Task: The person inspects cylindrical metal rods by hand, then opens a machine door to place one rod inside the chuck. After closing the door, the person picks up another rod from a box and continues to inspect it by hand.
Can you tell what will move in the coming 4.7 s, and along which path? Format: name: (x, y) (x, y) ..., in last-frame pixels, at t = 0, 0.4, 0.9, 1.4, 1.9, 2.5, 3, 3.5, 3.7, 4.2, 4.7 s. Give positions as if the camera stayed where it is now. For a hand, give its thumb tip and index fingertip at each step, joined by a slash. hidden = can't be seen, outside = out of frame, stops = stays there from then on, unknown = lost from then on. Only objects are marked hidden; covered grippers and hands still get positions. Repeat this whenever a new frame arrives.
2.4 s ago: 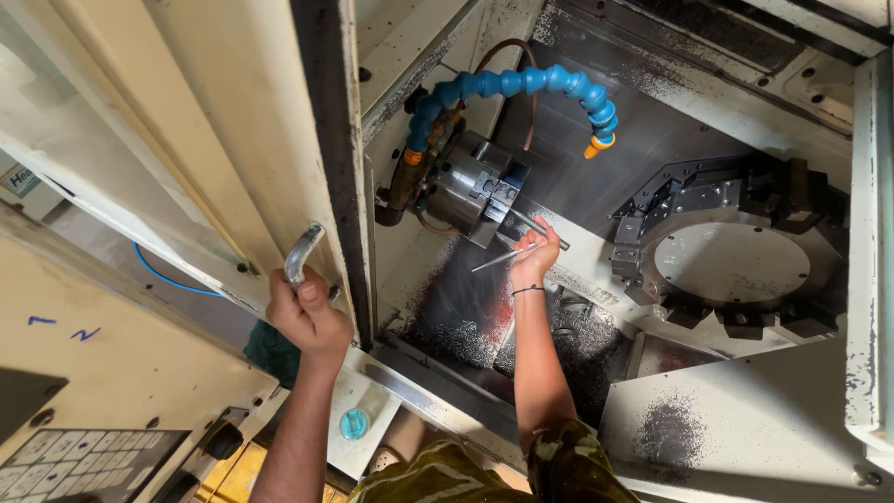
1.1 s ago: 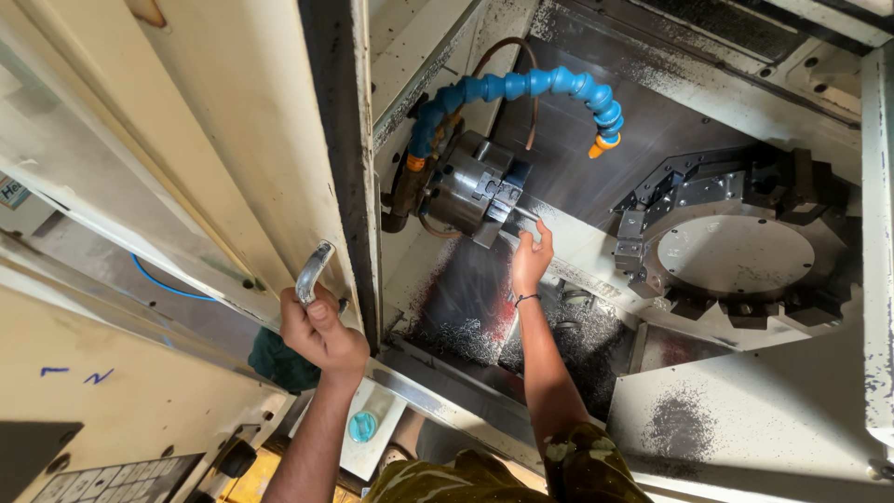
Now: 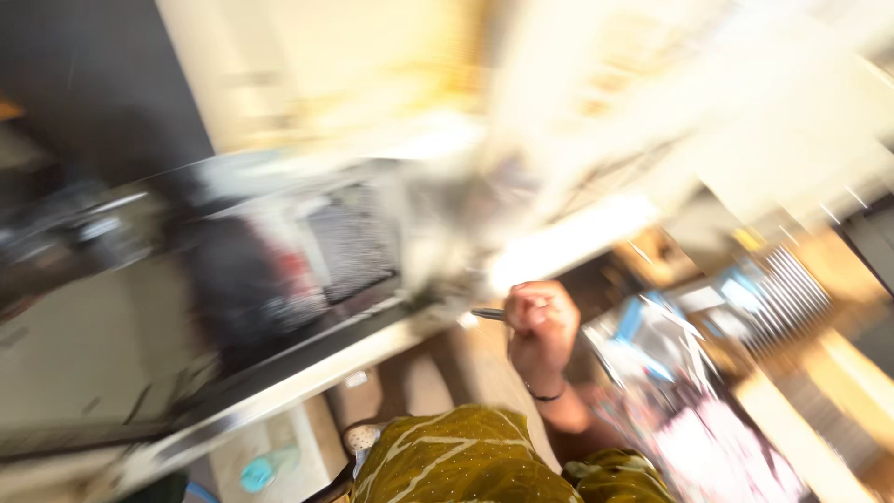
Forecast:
cream sliding machine door with windows and tape patch: (629, 91) (629, 91) (629, 91) (629, 91) (629, 91) (629, 91) (629, 91) (562, 126) (573, 126) (663, 103) (721, 94)
steel rod: (500, 316) (652, 388) (654, 386) (667, 382) (667, 382) (667, 382) (667, 382) hidden hidden hidden hidden
steel rod: hidden hidden hidden hidden hidden hidden (758, 412) (549, 335) (576, 321) (644, 329) (686, 382)
left hand: (26, 431)/(9, 444) (459, 319)/(440, 304) (630, 403)/(625, 381) (636, 403)/(635, 384) (625, 389)/(624, 379) (609, 386)/(607, 378) (666, 381)/(664, 371) (445, 262)/(433, 254) (472, 260)/(435, 259) (586, 228)/(555, 202) (661, 188)/(647, 161)
right hand: (536, 307)/(519, 289) (658, 376)/(679, 361) (654, 358)/(660, 342) (657, 432)/(664, 400) (774, 430)/(777, 420) (776, 412)/(796, 422) (759, 411)/(758, 413) (561, 327)/(539, 332) (591, 315)/(568, 315) (658, 325)/(635, 320) (693, 354)/(672, 346)

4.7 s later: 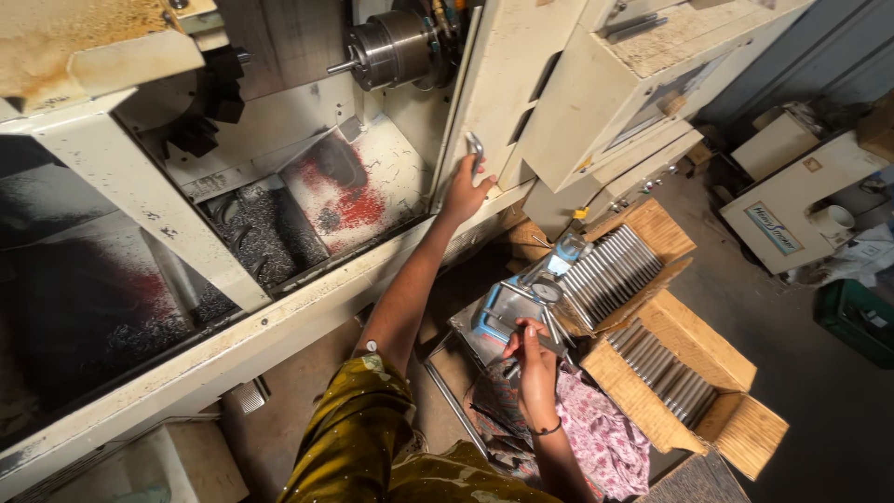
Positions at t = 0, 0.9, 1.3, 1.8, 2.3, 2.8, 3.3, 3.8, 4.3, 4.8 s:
cream sliding machine door with windows and tape patch: (510, 77) (483, 41) stops
steel rod: (528, 355) (331, 84) (342, 86) (356, 88) (353, 86) (361, 81) stops
steel rod: (342, 67) (354, 76) (359, 110) (390, 108) (405, 113) (388, 122) stops
left hand: (499, 173)/(484, 149) (318, 254)/(330, 246) (324, 245)/(337, 241) (335, 248)/(348, 243) (325, 248)/(339, 242) (312, 244)/(327, 240) (330, 228)/(346, 228) stops
right hand: (530, 327)/(516, 322) (331, 93)/(321, 83) (316, 122)/(307, 115) (346, 101)/(344, 102) (362, 86)/(358, 68) (337, 86)/(339, 77) (342, 89)/(342, 82) (341, 91)/(344, 91) stops

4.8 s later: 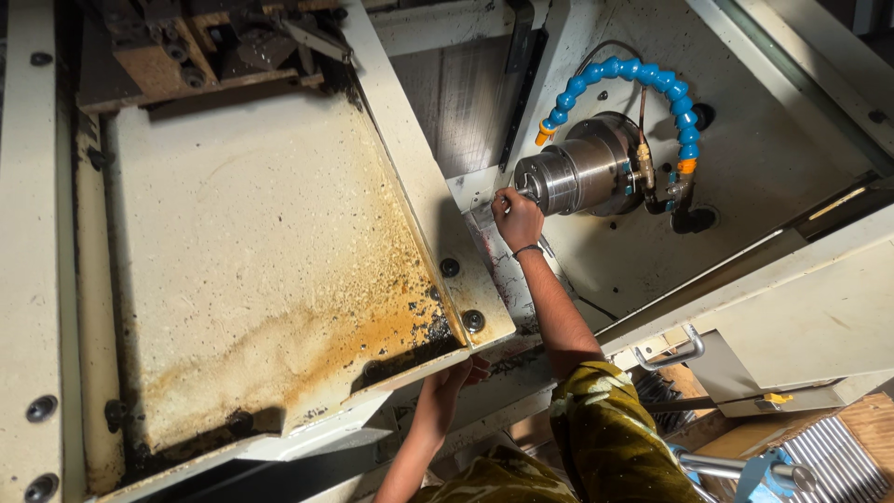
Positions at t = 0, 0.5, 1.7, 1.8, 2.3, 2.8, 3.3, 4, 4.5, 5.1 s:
cream sliding machine door with windows: hidden hidden hidden hidden outside outside outside (53, 460) stops
cream sliding machine door with windows and tape patch: (768, 279) (768, 279) (751, 245) (699, 277) (467, 382) (505, 362) (565, 328) outside stops
left hand: (463, 359)/(481, 363) (448, 367)/(464, 362) (455, 392)/(460, 377) (448, 388)/(452, 372) outside outside (308, 440)/(320, 419) outside outside (397, 488)/(366, 422)
right hand: (497, 198)/(498, 195) (498, 195)/(500, 192) (560, 345)/(554, 347) (532, 358)/(526, 355) (444, 378)/(442, 389) (433, 388)/(437, 380) (416, 396)/(416, 400) outside outside (440, 407)/(439, 388)

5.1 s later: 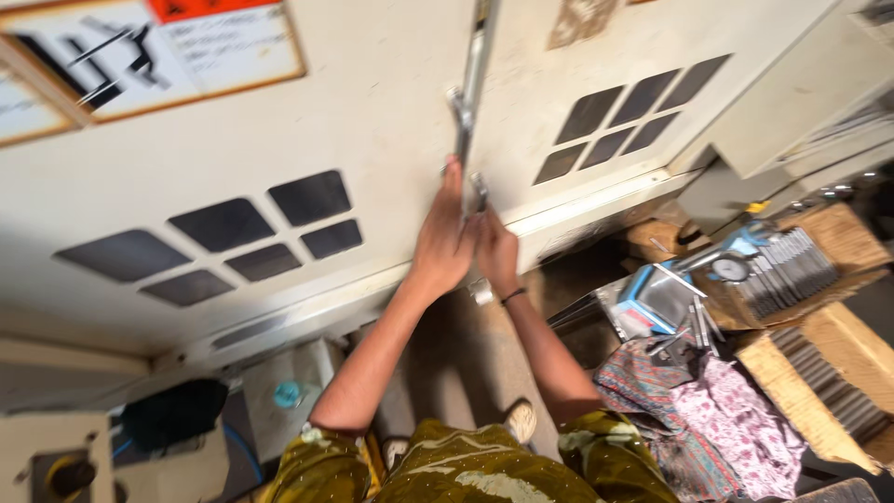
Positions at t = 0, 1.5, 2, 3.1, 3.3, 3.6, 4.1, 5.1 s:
steel rod: hidden (686, 349) (711, 365) (700, 334) (700, 325) (693, 323) (727, 324) (745, 316)
left hand: (474, 213)/(452, 160) (662, 355)/(663, 339) (690, 358)/(696, 340) (607, 358)/(593, 330) (613, 359)/(601, 335) (632, 348)/(622, 325) stops
right hand: (486, 217)/(484, 205) (758, 336)/(715, 307) (718, 390)/(711, 353) (685, 334)/(696, 326) (685, 327)/(696, 317) (684, 325)/(692, 316) (696, 328)/(718, 317) (700, 323)/(724, 311)

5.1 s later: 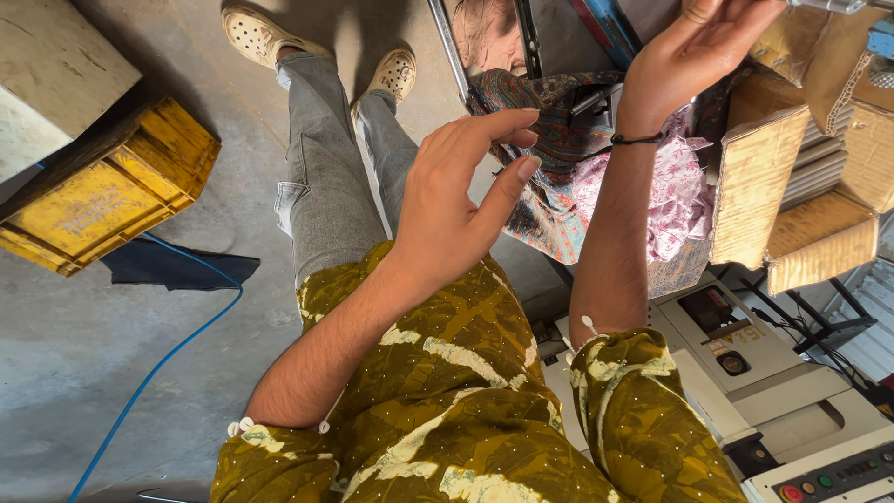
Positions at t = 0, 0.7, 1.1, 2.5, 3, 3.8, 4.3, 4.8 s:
steel rod: (810, 3) (789, 5) (796, 1) outside (622, 26) (717, 283) (701, 264) (671, 265)
left hand: (529, 164)/(527, 115) (529, 167)/(527, 116) (535, 166)/(530, 118) (542, 199)/(543, 146) (520, 214)/(528, 171) (616, 352)/(655, 331) (624, 343)/(653, 319) (614, 323)/(630, 306)
right hand: outside outside outside outside (605, 10)/(609, 1) (666, 263)/(674, 206) (636, 248)/(625, 208) (630, 248)/(621, 215)

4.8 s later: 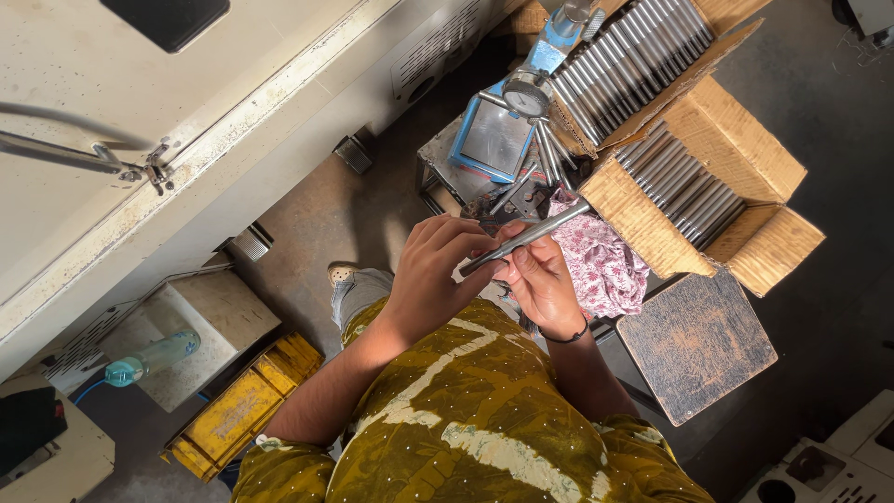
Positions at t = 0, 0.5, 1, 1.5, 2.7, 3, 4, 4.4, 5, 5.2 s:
steel rod: (528, 236) (560, 283) (583, 323) (566, 274) (453, 266) (452, 269) (533, 280) (570, 310) (567, 306) (565, 302)
small dark metal gauge block: hidden hidden (514, 200) (528, 230) (439, 261) (443, 267) (474, 246) (510, 205) hidden hidden
left hand: (497, 268)/(488, 247) (504, 211)/(500, 203) (515, 211)/(522, 202) (528, 212)/(533, 214) (423, 226)/(441, 256) (427, 234)/(453, 252) (461, 226)/(469, 240) (519, 204)/(514, 204) (486, 218)/(492, 210) (487, 218)/(494, 210)
right hand: (521, 248)/(505, 231) (566, 286)/(552, 271) (601, 348)/(591, 316) (570, 307)/(569, 279) (466, 274)/(463, 262) (460, 275)/(469, 280) (516, 290)/(525, 300) (559, 321)/(555, 332) (560, 321)/(548, 328) (558, 316)/(547, 324)

